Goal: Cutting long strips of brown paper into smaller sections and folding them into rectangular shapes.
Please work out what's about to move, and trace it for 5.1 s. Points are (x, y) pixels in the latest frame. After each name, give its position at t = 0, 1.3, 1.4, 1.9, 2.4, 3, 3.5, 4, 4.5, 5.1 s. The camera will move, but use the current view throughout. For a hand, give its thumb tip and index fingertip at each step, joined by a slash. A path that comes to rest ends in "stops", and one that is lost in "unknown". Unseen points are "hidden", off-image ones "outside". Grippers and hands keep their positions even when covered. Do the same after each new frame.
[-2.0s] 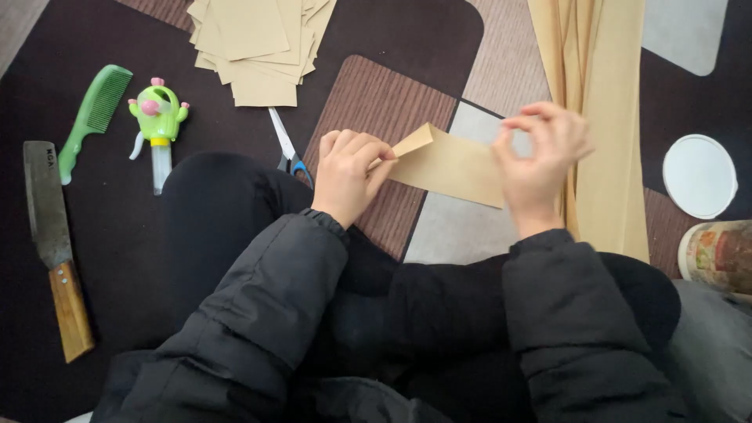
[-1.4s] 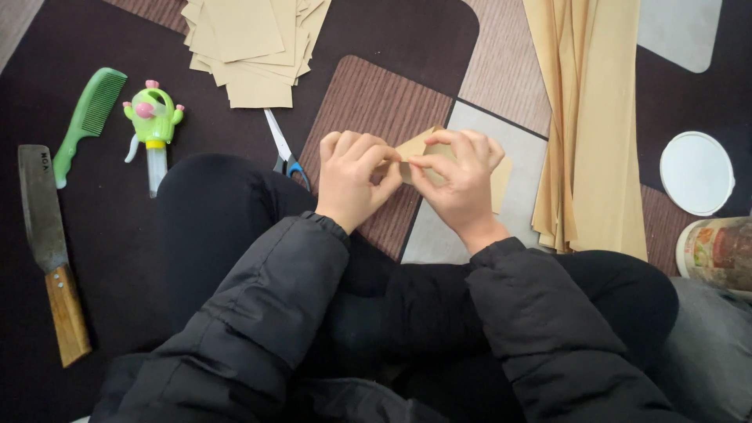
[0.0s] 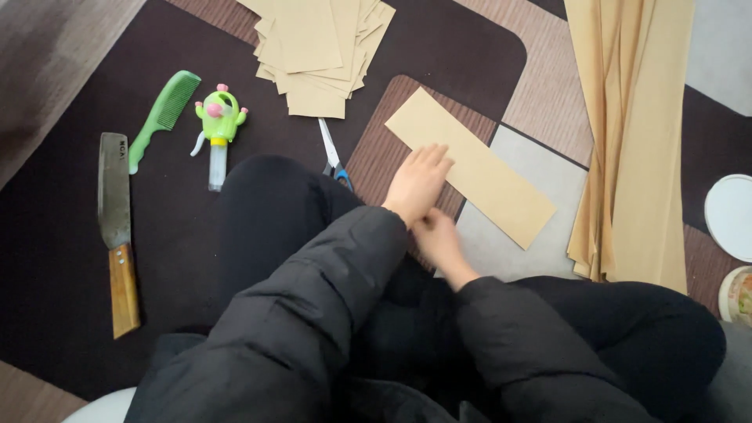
scissors with black and blue handles: (334, 162) (488, 236) (572, 242) (717, 213) (698, 214) (673, 213) (653, 213) (480, 237) (451, 234) (441, 197)
brown paper strip: (472, 168) (510, 176) (505, 176) (478, 175) (467, 174) (412, 127) (398, 146) (426, 139) (419, 125) (427, 124)
left hand: (440, 171)/(451, 161) (445, 167)/(460, 146) (449, 181)/(462, 165) (467, 199)/(484, 186) (461, 195)/(460, 190) (368, 101)/(360, 99) (426, 161)/(381, 169) (422, 148)/(410, 155) (416, 140)/(402, 146) (424, 148)/(416, 151)
right hand: (411, 222)/(414, 215) (479, 239)/(474, 257) (556, 237)/(537, 237) (645, 222)/(646, 223) (633, 224)/(629, 223) (619, 227)/(613, 224) (607, 230)/(600, 225) (462, 280)/(461, 264) (459, 240)/(433, 263) (451, 203)/(426, 219)

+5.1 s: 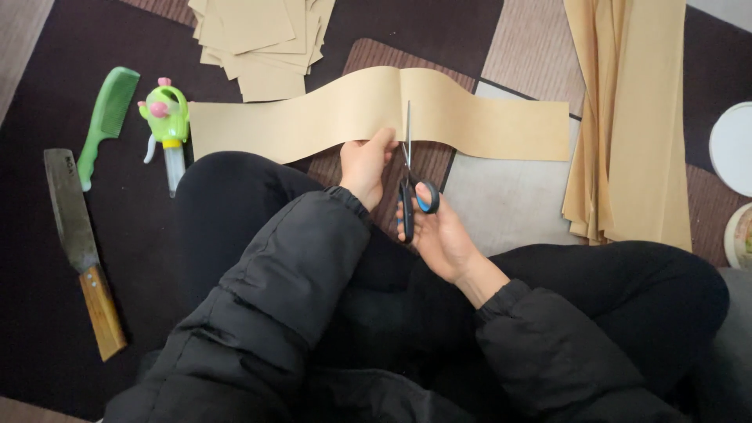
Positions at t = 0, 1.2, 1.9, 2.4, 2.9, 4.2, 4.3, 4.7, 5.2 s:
scissors with black and blue handles: (409, 179) (412, 175) (411, 174) (411, 175) (410, 176) (409, 179) (409, 179) (409, 177) (414, 150)
right hand: (423, 182)/(401, 202) (422, 178)/(406, 197) (415, 184)/(405, 197) (412, 187)/(406, 198) (411, 188)/(406, 199) (408, 191)/(405, 201) (408, 192)/(405, 201) (413, 187)/(406, 198) (423, 158)/(409, 173)

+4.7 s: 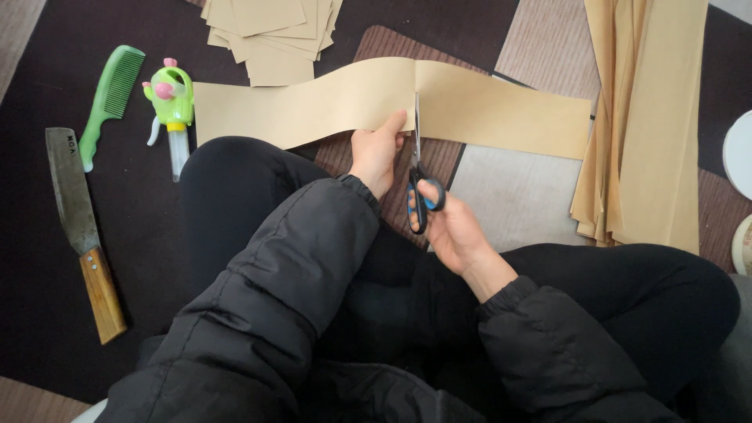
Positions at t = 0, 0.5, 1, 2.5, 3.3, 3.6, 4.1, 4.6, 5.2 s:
scissors with black and blue handles: (418, 169) (425, 142) (430, 136) (427, 139) (434, 135) (466, 147) hidden hidden hidden
brown paper strip: (405, 94) (410, 94) (417, 94) (407, 95) (321, 105) (329, 105) (478, 149) (462, 173) (464, 177)
left hand: (405, 108)/(394, 120) (413, 110)/(399, 125) (419, 111)/(406, 124) (410, 111)/(394, 123) (410, 112)/(393, 123) (417, 114)/(399, 119) (469, 203)/(473, 188) (425, 164)/(425, 143) (450, 156)/(449, 163)
right hand: (422, 180)/(413, 191) (434, 150)/(419, 166) (437, 141)/(420, 158) (425, 152)/(422, 162) (428, 150)/(427, 160) (449, 174)/(457, 182) (509, 156)/(509, 134) (495, 212)/(497, 223) (499, 183)/(522, 168)

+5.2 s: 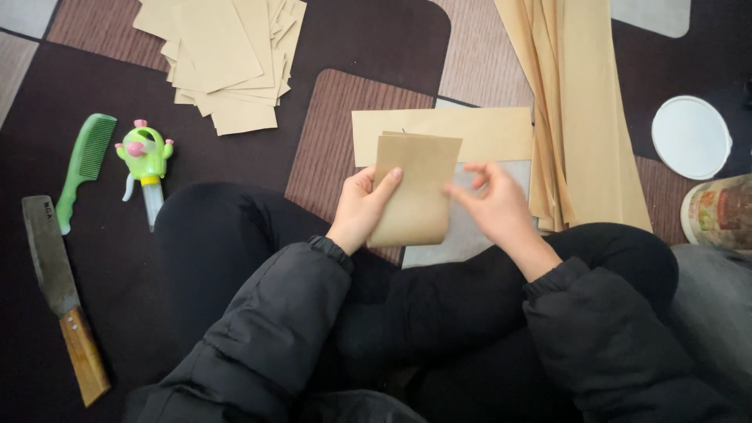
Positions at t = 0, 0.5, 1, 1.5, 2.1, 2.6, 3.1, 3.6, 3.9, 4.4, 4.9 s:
brown paper strip: (415, 188) (423, 213) (423, 214) (438, 162) (401, 174) (426, 206) (419, 187) (423, 191) (441, 160) (414, 188) (415, 214)
left hand: (399, 171)/(400, 177) (422, 194)/(420, 195) (420, 193)/(421, 193) (398, 178)/(385, 187) (343, 140)/(346, 141) (415, 186)/(420, 179) (425, 190)/(425, 187) (405, 182)/(413, 183) (342, 147)/(354, 143) (398, 173)/(392, 177) (380, 148)/(393, 157)
right hand: (448, 189)/(469, 173) (449, 164)/(446, 154) (445, 171)/(443, 163) (502, 141)/(505, 141) (468, 171)/(469, 168) (432, 181)/(433, 180) (439, 179)/(442, 182) (437, 174)/(440, 180) (494, 153)/(495, 152) (464, 162)/(465, 145) (463, 162)/(452, 183)

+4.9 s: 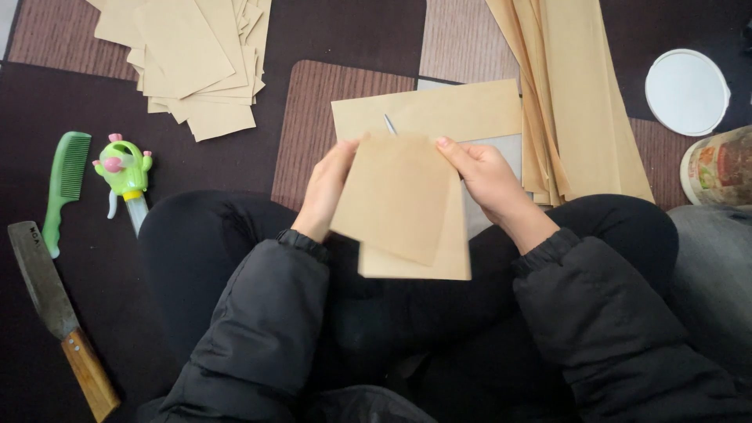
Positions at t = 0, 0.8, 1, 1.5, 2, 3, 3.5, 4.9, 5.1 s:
scissors with black and blue handles: (390, 125) (406, 184) (405, 185) (399, 181) (388, 230) (378, 187) stops
brown paper strip: (402, 202) (352, 125) (348, 118) (330, 114) (288, 118) (330, 125) stops
left hand: (358, 138)/(373, 145) (337, 145)/(333, 149) (336, 147)/(331, 152) (337, 139)/(335, 149) (314, 132)/(312, 138) (347, 140)/(343, 147) stops
right hand: (444, 143)/(437, 165) (422, 192)/(425, 188) (422, 192)/(426, 188) (398, 188)/(416, 172) (394, 247)/(392, 246) (392, 192)/(383, 207) (397, 189)/(382, 195) (388, 192)/(387, 205) (388, 193)/(387, 206)

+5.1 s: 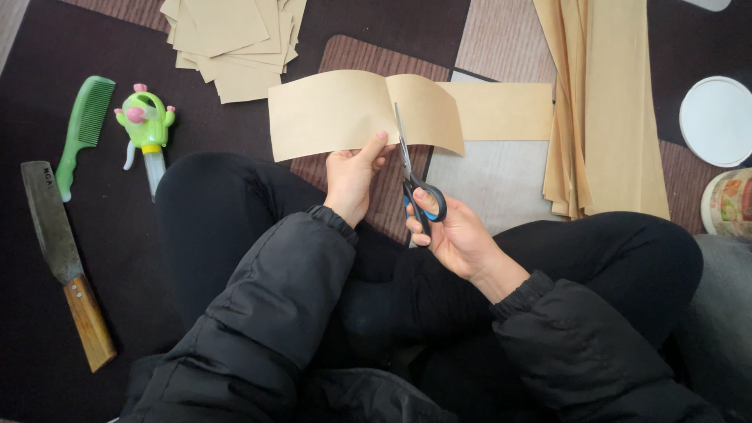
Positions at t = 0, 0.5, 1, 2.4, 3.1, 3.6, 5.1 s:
scissors with black and blue handles: (410, 180) (410, 180) (406, 185) (405, 171) (404, 170) (404, 171) (421, 169)
brown paper strip: (367, 110) (364, 110) (357, 110) (370, 123) (371, 124) (375, 124) (396, 137)
left hand: (385, 132)/(378, 136) (384, 133)/(379, 138) (373, 117)/(370, 130) (379, 133)/(374, 128) (378, 132)/(373, 128) (376, 132)/(371, 127) (381, 143)/(376, 135)
right hand: (418, 188)/(415, 200) (417, 187)/(416, 201) (412, 197)/(404, 197) (409, 183)/(403, 180) (407, 185)/(401, 181) (407, 187)/(401, 180) (422, 179)/(413, 177)

